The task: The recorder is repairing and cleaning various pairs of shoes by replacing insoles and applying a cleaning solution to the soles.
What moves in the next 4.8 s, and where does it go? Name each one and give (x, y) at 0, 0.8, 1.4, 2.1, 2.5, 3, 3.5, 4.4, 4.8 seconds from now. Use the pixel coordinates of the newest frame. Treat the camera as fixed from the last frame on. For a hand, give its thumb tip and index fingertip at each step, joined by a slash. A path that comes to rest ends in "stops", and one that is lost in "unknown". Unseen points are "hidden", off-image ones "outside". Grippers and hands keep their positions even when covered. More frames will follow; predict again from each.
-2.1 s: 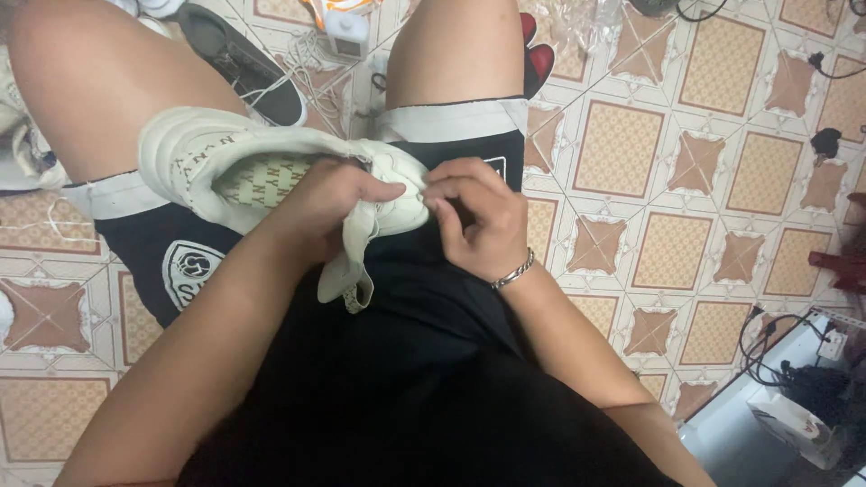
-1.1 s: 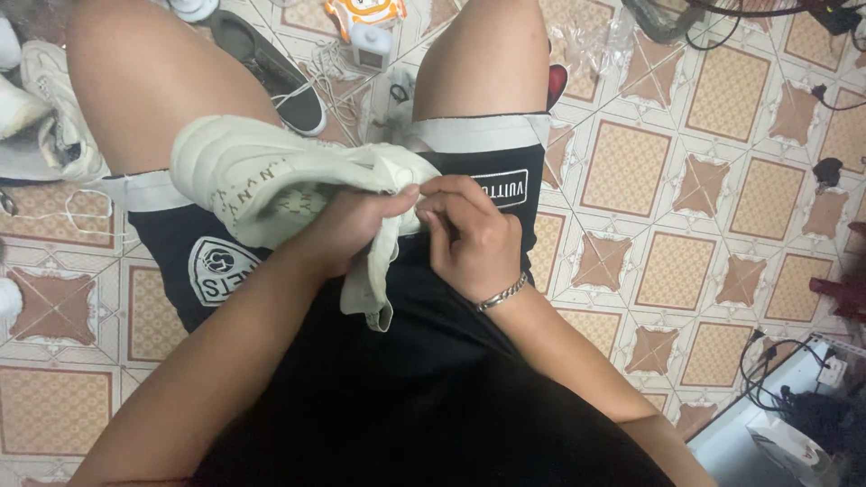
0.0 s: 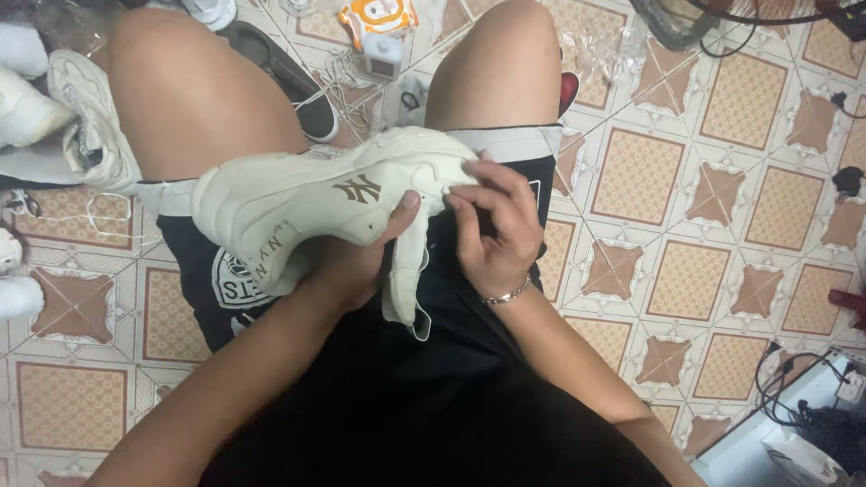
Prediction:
cream NY sneaker: (332, 203) (336, 216) (338, 222) (340, 234) (333, 219) (331, 213) (329, 209) (405, 199) (401, 194)
left hand: (412, 198)/(417, 190) (422, 209)/(421, 210) (425, 216)/(420, 219) (426, 227)/(426, 224) (422, 216)/(422, 219) (416, 208)/(415, 214) (407, 204)/(419, 205) (416, 226)/(434, 201) (423, 229)/(450, 205)
right hand: (454, 192)/(460, 187) (449, 198)/(452, 195) (448, 197)/(451, 198) (446, 207)/(448, 209) (452, 203)/(454, 200) (446, 202)/(445, 203) (475, 196)/(475, 196) (462, 174)/(467, 170) (463, 170)/(466, 171)

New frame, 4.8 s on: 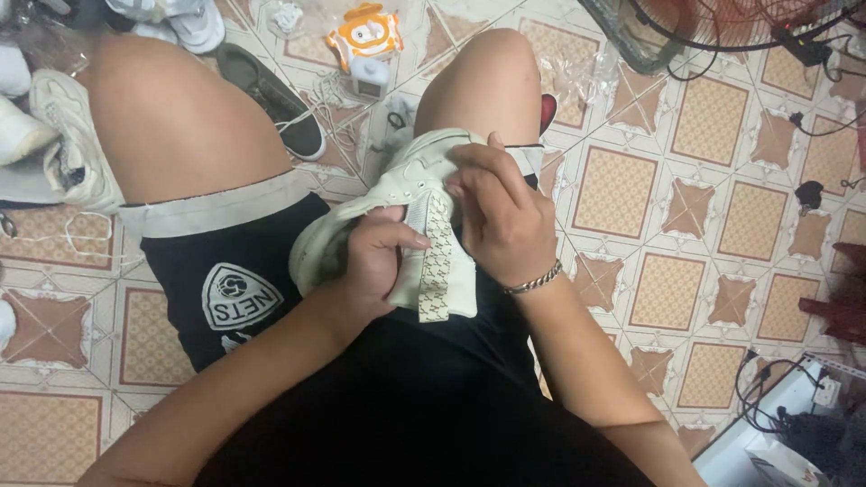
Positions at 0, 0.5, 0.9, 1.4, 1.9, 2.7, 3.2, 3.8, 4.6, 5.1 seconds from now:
cream NY sneaker: (395, 203) (397, 206) (389, 209) (388, 210) (389, 209) (391, 215) (388, 204) (396, 189) (356, 241) (348, 221)
small white cleaning wad: hidden hidden hidden hidden hidden hidden hidden (511, 182) (449, 223) (402, 263)
left hand: (416, 237)/(442, 214) (407, 235)/(430, 216) (380, 174)/(431, 174) (362, 165)/(433, 165) (350, 171)/(429, 172) (348, 174)/(426, 172) (327, 148)/(433, 156) (402, 286)/(404, 223) (351, 228)/(379, 197) (342, 256)/(350, 263)
right hand: (457, 180)/(461, 181) (473, 188)/(470, 187) (465, 185)/(470, 181) (459, 189)/(461, 188) (463, 196)/(464, 196) (456, 197)/(460, 194) (464, 196)/(466, 194) (517, 187)/(515, 181) (459, 232)/(459, 221) (410, 271)/(407, 265)

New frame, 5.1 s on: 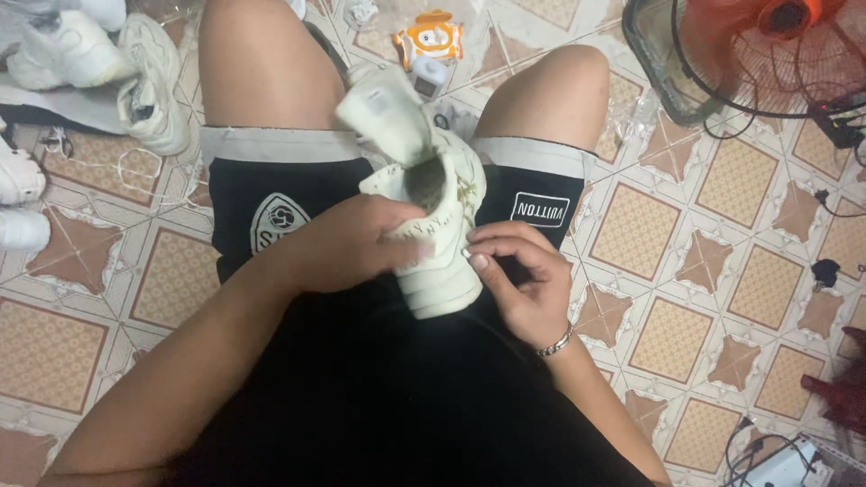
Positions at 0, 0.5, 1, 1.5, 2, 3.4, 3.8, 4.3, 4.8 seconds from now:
cream NY sneaker: (430, 203) (411, 167) outside outside outside (290, 169) (283, 171) (230, 158) (230, 158)
small white cleaning wad: (467, 252) (502, 202) hidden hidden hidden hidden hidden hidden hidden
white shoelace: hidden hidden hidden hidden (393, 110) hidden hidden (363, 273) (405, 184)
left hand: (421, 230)/(418, 243) (429, 280)/(426, 218) outside outside outside (307, 228)/(308, 179) (323, 245)/(325, 222) (353, 267)/(370, 263) (272, 208)/(302, 211)
right hand: (472, 260)/(472, 254) (506, 207)/(505, 201) (510, 75)/(511, 69) (421, 174)/(411, 157) (410, 98)/(400, 90) (379, 191)/(352, 143) (366, 208)/(339, 149) (535, 256)/(521, 250) (693, 146)/(711, 134)

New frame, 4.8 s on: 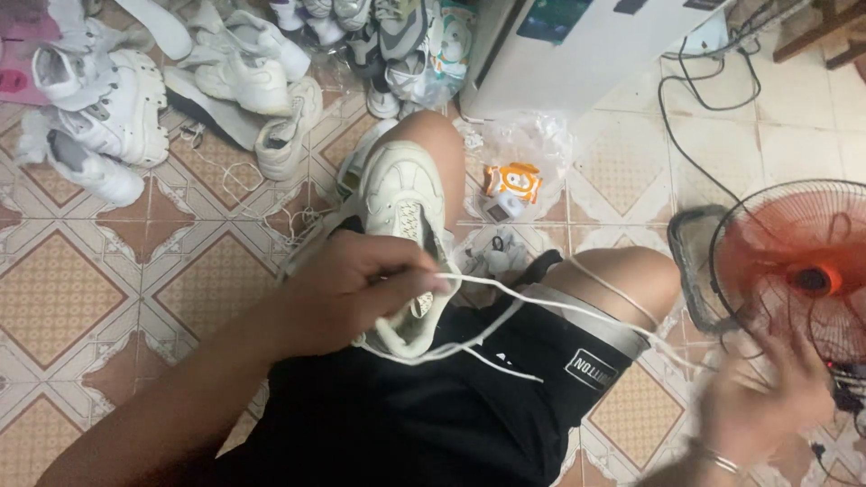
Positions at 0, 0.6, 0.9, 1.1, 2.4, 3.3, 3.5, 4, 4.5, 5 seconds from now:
white shoelace: (528, 300) (496, 321) (487, 316) (486, 318) (552, 316) (507, 328) (498, 318) (502, 299) (473, 254) (596, 290)
left hand: (425, 279)/(437, 289) (445, 334)/(488, 272) (470, 328)/(489, 303) (474, 329)/(483, 311) (442, 281)/(437, 295) (495, 332)/(481, 330) (491, 319)/(480, 313) (450, 272)/(454, 288) (422, 249)/(415, 224) (403, 215)/(400, 214)
right hand: (739, 356)/(756, 351) (512, 311)/(511, 312) (491, 324)/(502, 311) (490, 323)/(499, 317) (780, 367)/(779, 375) (495, 341)/(497, 314) (493, 320)/(491, 306) (539, 302)/(535, 302) (484, 254)/(484, 244) (434, 197)/(437, 194)

